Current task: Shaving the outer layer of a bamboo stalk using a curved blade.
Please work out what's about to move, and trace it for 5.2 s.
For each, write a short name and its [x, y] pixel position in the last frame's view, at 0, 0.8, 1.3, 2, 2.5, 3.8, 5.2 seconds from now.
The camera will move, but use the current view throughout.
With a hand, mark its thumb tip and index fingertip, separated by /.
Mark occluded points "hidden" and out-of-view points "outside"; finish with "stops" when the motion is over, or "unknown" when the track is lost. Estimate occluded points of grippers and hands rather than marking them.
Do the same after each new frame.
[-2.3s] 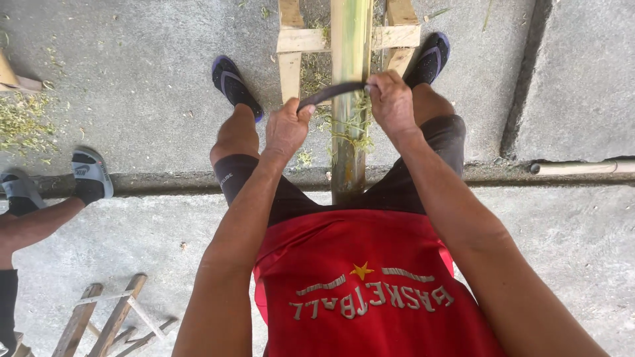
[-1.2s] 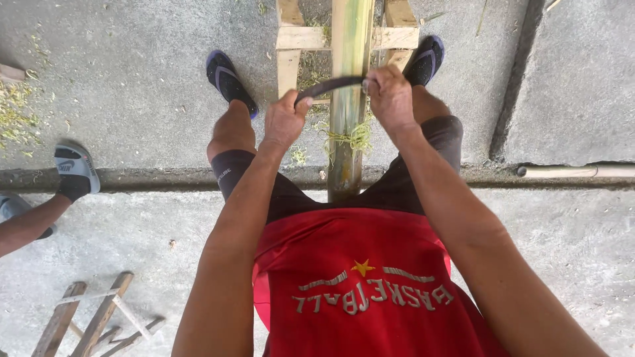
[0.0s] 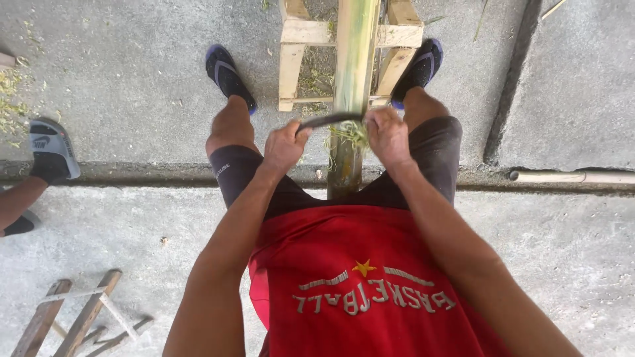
dark curved blade: [329, 119] [326, 92] [321, 113] [323, 116] [329, 47] [330, 91] [334, 73]
left hand: [310, 129]/[300, 133] [309, 102]/[305, 106] [305, 122]/[300, 123] [308, 125]/[303, 127] [308, 67]/[303, 70] [309, 103]/[302, 111] [313, 93]/[302, 94]
right hand: [369, 116]/[369, 117] [366, 85]/[367, 88] [361, 110]/[362, 114] [360, 114]/[362, 114] [375, 46]/[370, 54] [371, 86]/[371, 89] [371, 69]/[370, 73]

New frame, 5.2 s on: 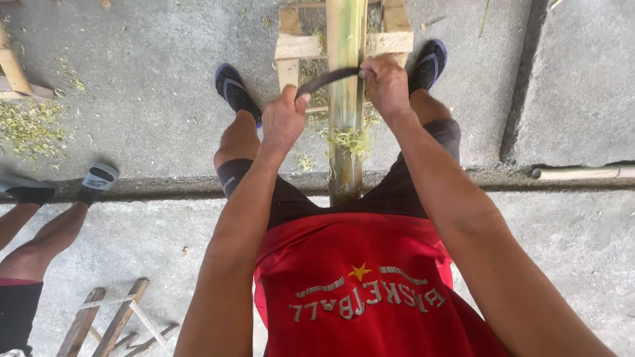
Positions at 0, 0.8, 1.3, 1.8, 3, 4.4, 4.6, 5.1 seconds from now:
dark curved blade: [327, 77] [323, 17] [324, 64] [323, 128] [327, 82] [329, 109] [330, 76] [329, 124]
left hand: [307, 99]/[296, 101] [302, 35]/[293, 40] [304, 81]/[297, 86] [306, 137]/[297, 138] [306, 105]/[297, 107] [310, 125]/[305, 129] [309, 105]/[301, 105] [309, 117]/[300, 117]
right hand: [365, 70]/[364, 73] [370, 8]/[368, 15] [368, 51]/[364, 58] [365, 123]/[364, 121] [363, 77]/[364, 77] [366, 105]/[368, 103] [372, 83]/[370, 79] [372, 99]/[374, 96]

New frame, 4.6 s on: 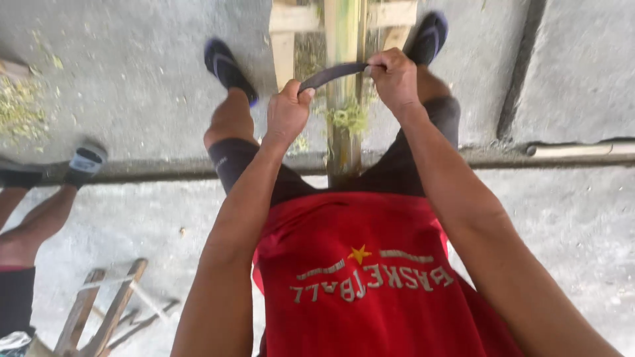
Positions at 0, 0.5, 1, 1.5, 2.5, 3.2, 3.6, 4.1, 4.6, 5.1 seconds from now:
dark curved blade: [330, 73] [329, 121] [328, 125] [331, 56] [335, 99] [329, 91] [274, 98] [219, 128] [245, 130] [288, 117]
left hand: [309, 102]/[301, 102] [309, 115]/[300, 114] [311, 130]/[301, 131] [312, 71]/[304, 77] [316, 104]/[308, 103] [312, 105]/[305, 106] [273, 125]/[272, 129] [235, 158]/[232, 154] [252, 155]/[251, 146] [292, 148]/[294, 145]
right hand: [373, 80]/[370, 77] [372, 96]/[374, 93] [370, 117]/[370, 116] [371, 54]/[373, 54] [378, 84]/[378, 84] [374, 93]/[376, 96] [372, 100]/[377, 91] [327, 136]/[324, 102] [417, 115]/[449, 85] [391, 119]/[395, 102]

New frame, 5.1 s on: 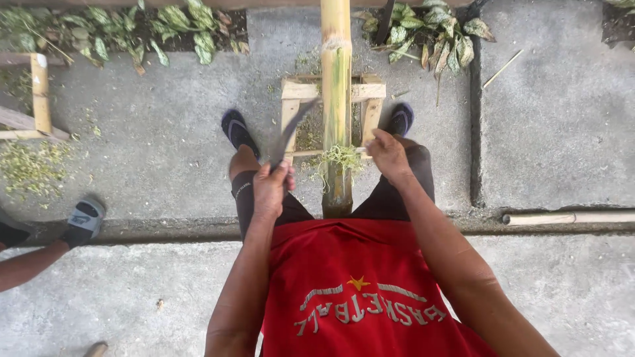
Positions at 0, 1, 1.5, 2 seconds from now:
dark curved blade: [285, 138] [322, 67] stops
left hand: [287, 162]/[289, 161] [296, 64]/[290, 46] [288, 45]/[277, 47] [288, 50]/[275, 46]
right hand: [365, 142]/[368, 133] [354, 59]/[359, 59] [361, 49]/[364, 45] [366, 53]/[367, 53]

